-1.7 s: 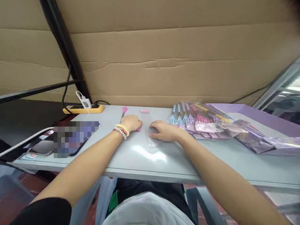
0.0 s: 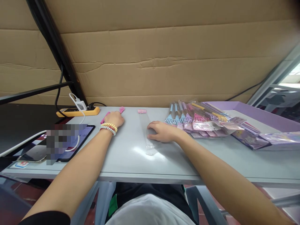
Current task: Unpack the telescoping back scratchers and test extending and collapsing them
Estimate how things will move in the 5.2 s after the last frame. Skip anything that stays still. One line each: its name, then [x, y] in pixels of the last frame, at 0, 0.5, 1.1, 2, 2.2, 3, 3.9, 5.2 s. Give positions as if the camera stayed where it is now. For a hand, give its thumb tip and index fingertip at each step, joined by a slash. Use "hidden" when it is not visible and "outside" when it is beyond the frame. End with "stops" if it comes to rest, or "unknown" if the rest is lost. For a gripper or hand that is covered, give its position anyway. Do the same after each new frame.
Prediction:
clear plastic sleeve: [147, 131] [147, 131] [147, 131] [147, 131] [147, 131] [146, 134] [139, 159] [126, 148]
pink label card: [142, 111] [142, 111] [142, 111] [142, 111] [142, 111] [142, 111] [153, 126] [181, 96]
left hand: [121, 119]/[119, 117] [121, 114]/[118, 113] [139, 124]/[136, 126] [144, 128]/[135, 129] [144, 128]/[135, 129] [145, 128]/[141, 127] [151, 139]/[148, 117] [144, 119]/[147, 105]
right hand: [148, 137]/[147, 131] [162, 113]/[160, 113] [167, 119]/[167, 118] [180, 114]/[188, 113] [183, 113]/[188, 113] [186, 112]/[187, 111] [158, 122]/[154, 122] [183, 96]/[184, 99]

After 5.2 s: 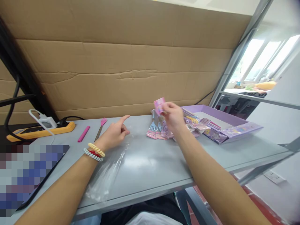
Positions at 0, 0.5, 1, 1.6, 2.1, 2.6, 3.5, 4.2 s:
clear plastic sleeve: [109, 169] [120, 172] [119, 174] [111, 176] [114, 175] [115, 175] [130, 139] [127, 136]
pink label card: [159, 106] [213, 144] [211, 146] [209, 148] stops
left hand: [128, 130]/[129, 116] [124, 132]/[128, 125] [124, 132]/[128, 124] [136, 134]/[135, 123] [133, 127]/[131, 133] [130, 124]/[128, 130] [108, 112]/[109, 118] [109, 111]/[110, 117]
right hand: [161, 105]/[163, 108] [212, 128]/[218, 132] unknown

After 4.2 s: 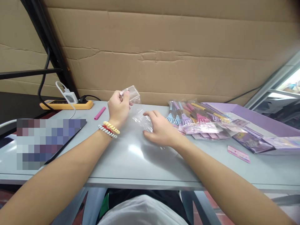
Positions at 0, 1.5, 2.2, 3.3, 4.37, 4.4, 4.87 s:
clear plastic sleeve: [142, 121] [144, 123] [143, 124] [143, 124] [189, 78] [197, 74] [259, 101]
left hand: [128, 92]/[127, 98] [139, 102]/[136, 108] [140, 109]/[138, 114] [138, 106]/[136, 113] [142, 122]/[139, 116] [142, 123]/[139, 117] [142, 125]/[138, 121]
right hand: [146, 132]/[143, 116] [148, 133]/[145, 121] [148, 136]/[145, 128] [147, 137]/[145, 125] [191, 97]/[192, 92] [199, 95]/[200, 91] [264, 115]/[268, 113]

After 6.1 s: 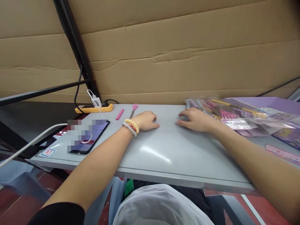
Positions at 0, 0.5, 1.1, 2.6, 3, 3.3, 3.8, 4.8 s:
purple telescoping back scratcher: hidden hidden [206, 110] [206, 110] [206, 110] [206, 110] [205, 104] [188, 105]
clear sleeve with pink header: hidden hidden [206, 110] [206, 110] [206, 110] [206, 110] [205, 104] [188, 105]
left hand: [160, 126]/[156, 122] [160, 124]/[155, 122] [159, 124]/[155, 122] [137, 118]/[133, 120] [133, 117]/[131, 117] unknown
right hand: [177, 122]/[179, 118] [179, 125]/[180, 120] [179, 127]/[178, 120] [203, 109]/[203, 111] [190, 115]/[198, 115] [194, 115]/[197, 114] [196, 107]/[193, 108] [187, 107]/[179, 107]

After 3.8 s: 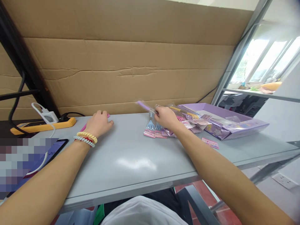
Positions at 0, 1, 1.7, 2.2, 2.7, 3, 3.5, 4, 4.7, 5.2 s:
purple telescoping back scratcher: [157, 114] [141, 117] [131, 130] [109, 108] [108, 108] [111, 113] [117, 113] [165, 86] [131, 115] [142, 114]
clear sleeve with pink header: [157, 114] [141, 117] [132, 130] [102, 103] [103, 104] [99, 108] [104, 110] [106, 108] [130, 150] [114, 145]
left hand: [111, 121]/[107, 116] [126, 128]/[122, 111] [130, 141]/[127, 141] [126, 113]/[123, 115] [129, 114]/[125, 114] [121, 107]/[122, 111] [118, 105]/[124, 110] [90, 104]/[93, 105] [137, 139]/[130, 131] [131, 121]/[132, 119]
right hand: [157, 115]/[155, 116] [149, 116]/[144, 116] [146, 119]/[137, 124] [140, 124]/[140, 127] [137, 128]/[139, 127] [140, 125]/[144, 128] [141, 122]/[140, 124] [168, 100]/[169, 102] [143, 121]/[148, 123] [142, 117]/[144, 117]

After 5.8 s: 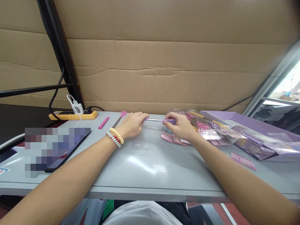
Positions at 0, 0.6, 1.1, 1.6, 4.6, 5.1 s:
purple telescoping back scratcher: [155, 120] [155, 124] [154, 126] [155, 126] [173, 108] [174, 109]
left hand: [145, 120]/[149, 118] [157, 128]/[154, 126] [156, 128]/[151, 129] [156, 128]/[151, 129] [109, 106]/[109, 107] [103, 104]/[101, 106]
right hand: [164, 122]/[164, 123] [160, 126]/[157, 127] [159, 128]/[156, 130] [159, 128]/[156, 130] [249, 107]/[258, 105] [273, 107]/[258, 106]

